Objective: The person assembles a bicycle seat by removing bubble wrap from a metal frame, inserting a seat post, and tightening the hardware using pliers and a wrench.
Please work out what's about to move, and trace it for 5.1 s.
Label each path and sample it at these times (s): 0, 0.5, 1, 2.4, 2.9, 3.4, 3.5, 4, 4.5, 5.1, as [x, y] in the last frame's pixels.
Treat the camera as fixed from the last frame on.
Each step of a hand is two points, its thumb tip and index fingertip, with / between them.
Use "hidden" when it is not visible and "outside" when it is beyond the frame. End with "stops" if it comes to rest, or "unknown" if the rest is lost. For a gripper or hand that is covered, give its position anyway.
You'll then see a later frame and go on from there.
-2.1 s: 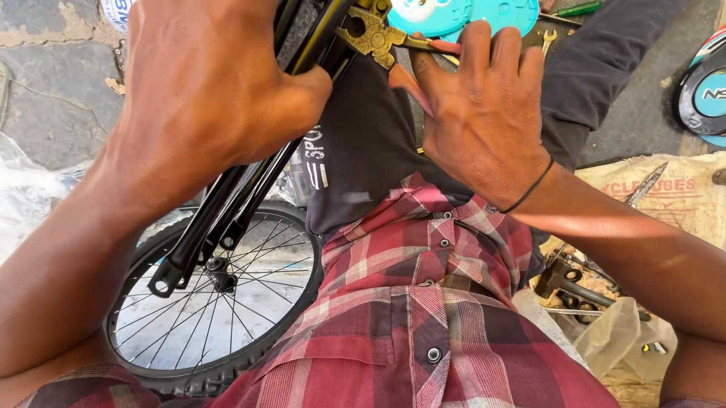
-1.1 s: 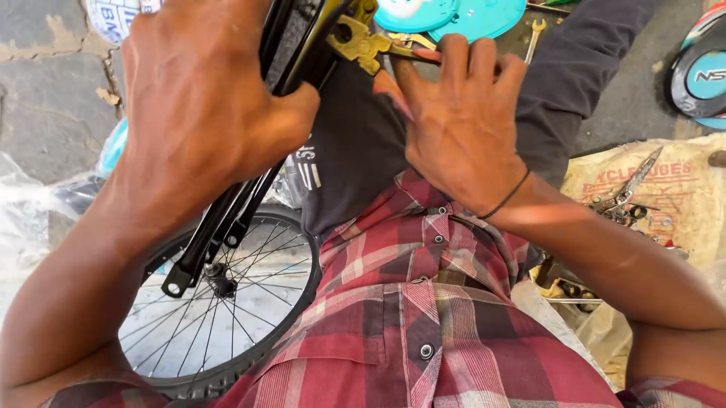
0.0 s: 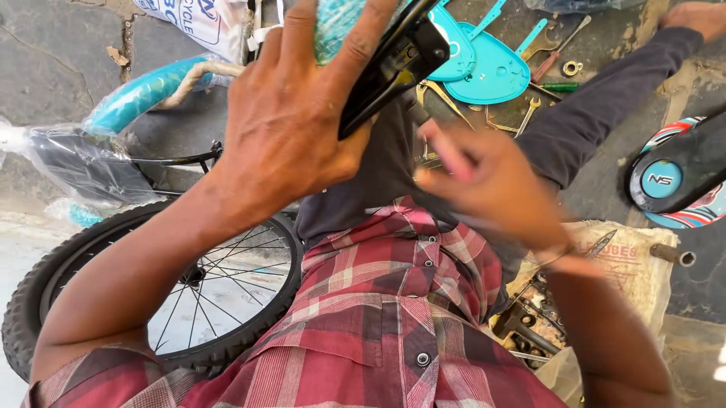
bubble-wrapped seat with black metal frame: [369, 51] [377, 53] [380, 56] [383, 58] [373, 68] [380, 67] [379, 67] [384, 68] [374, 81] [394, 85]
pink-handled pliers: [429, 127] [444, 112] [451, 112] [443, 112] [422, 132] [435, 131] [427, 130] [446, 110] [450, 142] [440, 129]
left hand: [365, 113]/outside [372, 109]/outside [376, 105]/outside [376, 110]/[384, 6] [377, 111]/[374, 17] [386, 115]/[383, 18] [385, 112]/[379, 20] [384, 106]/[388, 24] [376, 116]/[374, 53] [380, 121]/[392, 48]
right hand: [430, 164]/[428, 127] [435, 144]/[445, 111] [443, 160]/[451, 112] [440, 150]/[442, 113] [411, 173]/[403, 161] [425, 191]/[403, 201] [413, 181]/[403, 175] [448, 134]/[466, 101] [462, 192]/[418, 181] [438, 164]/[432, 136]

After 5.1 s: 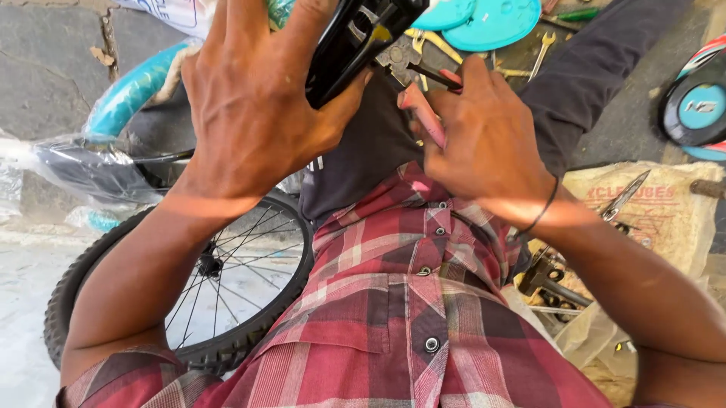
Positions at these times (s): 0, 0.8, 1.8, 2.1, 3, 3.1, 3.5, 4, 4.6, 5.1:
bubble-wrapped seat with black metal frame: [346, 40] [328, 52] [336, 79] outside outside outside [437, 8] outside [463, 8] outside
pink-handled pliers: [417, 85] [398, 115] [395, 176] [588, 81] [569, 53] [582, 59] [579, 81] [631, 95] [605, 58] [568, 30]
left hand: [342, 84]/outside [333, 105]/outside [316, 112]/[307, 28] outside [407, 57]/outside [412, 55]/outside [397, 43]/[362, 26] [390, 39]/[357, 21] [432, 47]/outside [435, 37]/outside
right hand: [420, 126]/[410, 94] [387, 157]/[395, 129] [398, 247]/[369, 209] [523, 176]/[516, 136] [496, 71]/[511, 64] [499, 83]/[516, 77] [488, 96]/[514, 80] [555, 99]/[586, 76] [540, 66]/[550, 65] [495, 75]/[530, 57]

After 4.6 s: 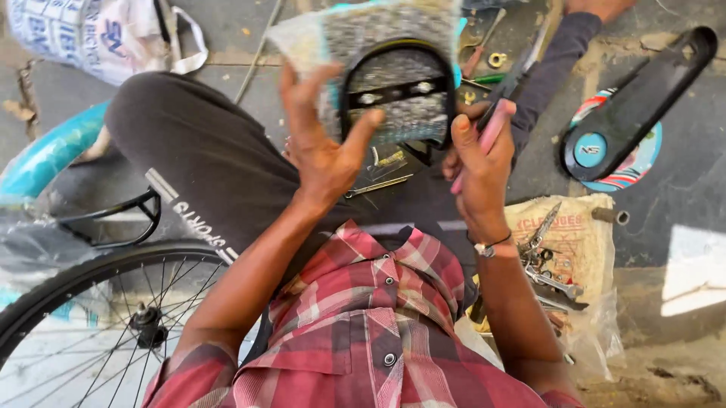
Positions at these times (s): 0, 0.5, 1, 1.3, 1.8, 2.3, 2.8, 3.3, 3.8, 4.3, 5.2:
bubble-wrapped seat with black metal frame: [391, 82] [392, 75] [401, 74] [402, 74] [395, 80] [394, 76] [363, 95] [383, 127] stops
pink-handled pliers: [501, 111] [471, 94] [473, 100] [477, 97] [476, 99] [475, 96] [456, 180] [442, 200] [454, 192] [446, 202] [454, 192]
left hand: [372, 111]/[321, 71] [373, 104]/[345, 75] [369, 102]/[334, 73] [373, 103]/[338, 72] [378, 109]/[340, 75] [367, 103]/[352, 68] [384, 135]/[346, 112] [402, 164]/[378, 135] [409, 162]/[374, 129] [406, 164]/[379, 129] [413, 161]/[381, 128]
right hand: [456, 120]/[465, 117] [424, 130]/[449, 113] [423, 132]/[446, 108] [425, 131]/[452, 103] [425, 133]/[450, 106] [421, 133]/[448, 102] [438, 223]/[448, 209] [454, 236]/[444, 227] [464, 210]/[465, 192] [443, 246]/[436, 222] [464, 224]/[464, 194]

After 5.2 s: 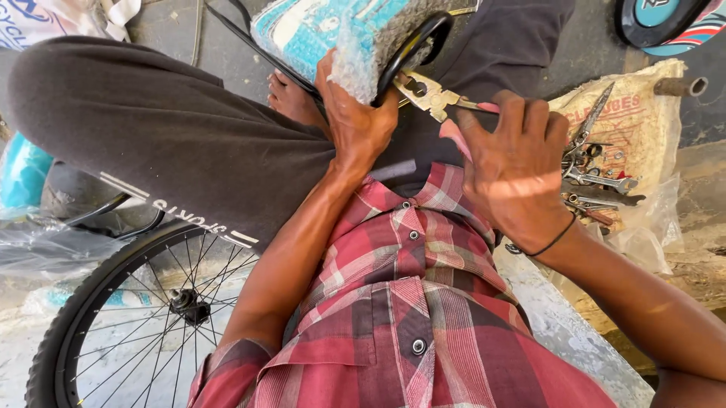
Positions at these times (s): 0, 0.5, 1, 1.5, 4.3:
bubble-wrapped seat with black metal frame: [352, 43] [348, 45] [357, 45] [207, 5] outside
pink-handled pliers: [449, 111] [441, 107] [431, 146] [400, 77] [372, 71]
left hand: [395, 80]/[345, 46] [392, 83]/[346, 46] [383, 96]/[350, 55] outside outside
right hand: [466, 149]/[461, 112] [471, 145]/[461, 107] [417, 192]/[413, 181] [409, 94]/[422, 93] [534, 137]/[533, 129]

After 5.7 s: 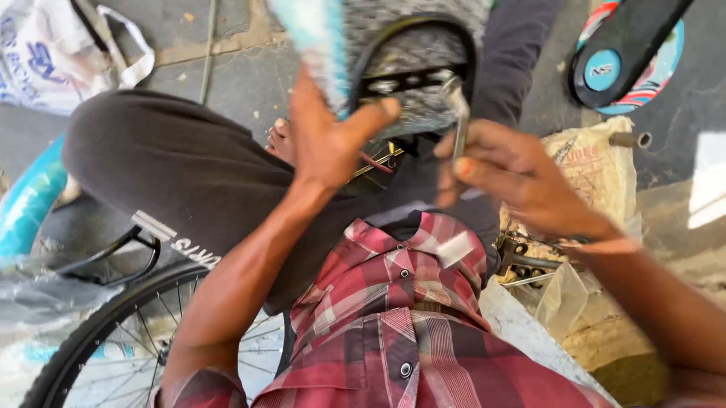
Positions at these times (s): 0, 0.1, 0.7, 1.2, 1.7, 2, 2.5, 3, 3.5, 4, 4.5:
bubble-wrapped seat with black metal frame: [397, 62] [411, 69] [421, 94] [436, 76] [443, 97] [429, 97] [429, 75] [442, 97] [433, 78] [459, 99] [454, 92]
silver offset ring wrench: [459, 153] [519, 123] [489, 89] [473, 164] [516, 103] [488, 139] [445, 192] [507, 95] [464, 171] [524, 84] [523, 95]
left hand: [392, 106]/[363, 46] [398, 112]/[373, 49] [412, 136]/[391, 65] [417, 118]/[392, 66] [422, 136]/[400, 67] [424, 139]/[405, 74] [416, 116]/[385, 64] [431, 140]/[412, 65] [414, 112]/[384, 59] [445, 143]/[434, 83] [441, 135]/[426, 82]
right hand: [486, 169]/[470, 147] [525, 142]/[507, 124] [530, 111]/[506, 87] [482, 174]/[468, 167] [558, 130]/[523, 107] [530, 116]/[507, 93] [458, 207]/[447, 198] [549, 128]/[523, 99] [471, 180]/[461, 177] [549, 122]/[547, 101] [555, 116]/[534, 96]

